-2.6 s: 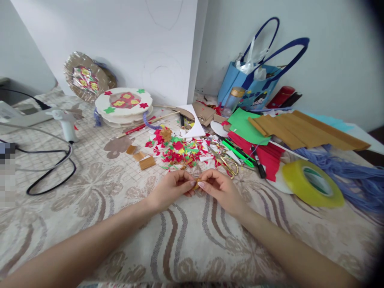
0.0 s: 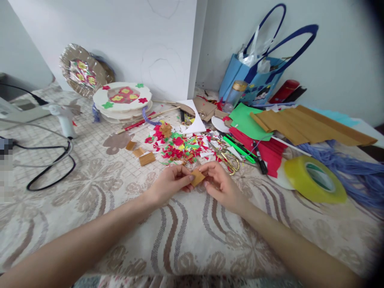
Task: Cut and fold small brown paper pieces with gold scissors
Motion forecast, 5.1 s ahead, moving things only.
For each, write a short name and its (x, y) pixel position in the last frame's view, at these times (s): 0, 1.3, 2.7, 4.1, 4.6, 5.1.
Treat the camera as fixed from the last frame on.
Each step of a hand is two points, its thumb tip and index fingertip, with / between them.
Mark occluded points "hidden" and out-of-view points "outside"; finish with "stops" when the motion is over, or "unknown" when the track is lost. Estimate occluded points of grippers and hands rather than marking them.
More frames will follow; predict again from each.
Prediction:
left hand: (198, 177)/(193, 181) (200, 186)/(196, 187) (202, 186)/(196, 189) (198, 180)/(192, 185) (199, 182)/(197, 183) (198, 181)/(197, 183)
right hand: (206, 185)/(199, 173) (202, 177)/(203, 179) (202, 174)/(203, 177) (199, 181)/(203, 179) (200, 178)/(203, 181) (200, 178)/(202, 182)

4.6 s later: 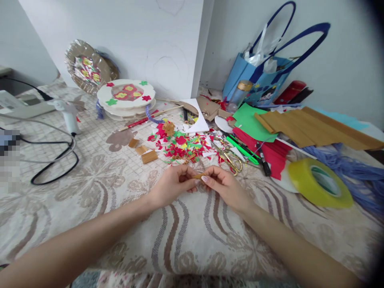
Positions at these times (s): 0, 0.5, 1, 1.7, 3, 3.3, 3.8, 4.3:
small brown paper piece: (202, 175) (202, 179) (202, 181) stops

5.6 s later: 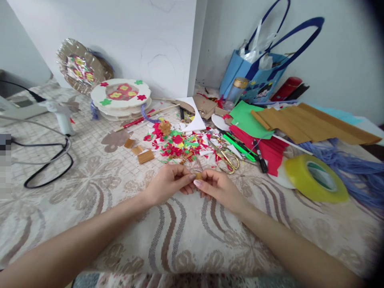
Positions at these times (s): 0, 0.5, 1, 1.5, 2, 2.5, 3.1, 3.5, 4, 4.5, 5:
left hand: (197, 177)/(193, 185) (196, 173)/(193, 182) (196, 171)/(193, 180) (200, 186)/(196, 190) (197, 173)/(198, 187) (198, 178)/(194, 184) (196, 175)/(192, 183) (198, 181)/(195, 186) (196, 175)/(192, 181) (197, 175)/(191, 180) (194, 174)/(191, 177)
right hand: (195, 181)/(200, 186) (201, 173)/(199, 185) (197, 178)/(201, 183) (198, 178)/(198, 183) (200, 174)/(203, 183) (197, 182)/(201, 186) (195, 182)/(199, 188) (198, 176)/(200, 187) (201, 183)/(206, 187) (227, 161)/(227, 157) (218, 165)/(219, 162)

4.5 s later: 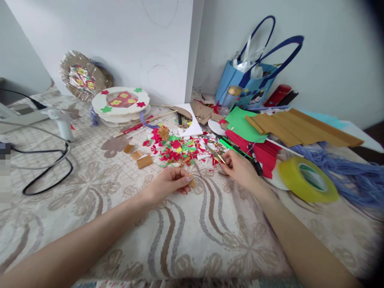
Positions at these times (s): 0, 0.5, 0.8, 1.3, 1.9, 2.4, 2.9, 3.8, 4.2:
small brown paper piece: (191, 183) (190, 182) (192, 184) (194, 186) (186, 169) (184, 164) stops
gold scissors: (220, 158) (223, 158) (206, 177) (205, 178) (201, 179) (195, 182) stops
left hand: (195, 178)/(190, 183) (192, 177)/(189, 181) (195, 178)/(190, 184) (197, 181)/(193, 185) (186, 167)/(186, 172) (183, 163)/(182, 166) stops
right hand: (223, 165)/(223, 160) (214, 169)/(216, 166) (198, 184)/(200, 188) (195, 189)/(201, 192) (205, 185)/(199, 194) (199, 193)/(200, 203) (197, 193)/(200, 203) (195, 192)/(201, 203) (194, 192)/(201, 205)

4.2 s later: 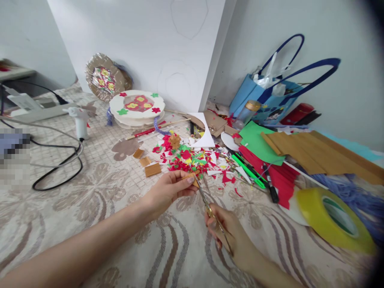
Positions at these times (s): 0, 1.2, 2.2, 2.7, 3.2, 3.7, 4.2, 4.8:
small brown paper piece: (194, 181) (195, 183) (210, 204) (205, 203) (201, 208) (204, 206) (204, 210) (204, 207)
gold scissors: (209, 210) (208, 210) (219, 201) (219, 200) (215, 201) (223, 196) (217, 200) (219, 197)
left hand: (195, 180)/(194, 183) (197, 183)/(195, 186) (201, 208)/(210, 206) (198, 194)/(206, 191) (205, 200)/(200, 207) (205, 197)/(200, 204) (208, 208)/(205, 209) (208, 208)/(204, 211)
right hand: (205, 217)/(210, 230) (208, 217)/(209, 229) (213, 201)/(208, 215) (209, 208)/(214, 215) (206, 210)/(209, 216) (214, 196)/(213, 208) (207, 210)/(209, 211) (210, 203)/(211, 207)

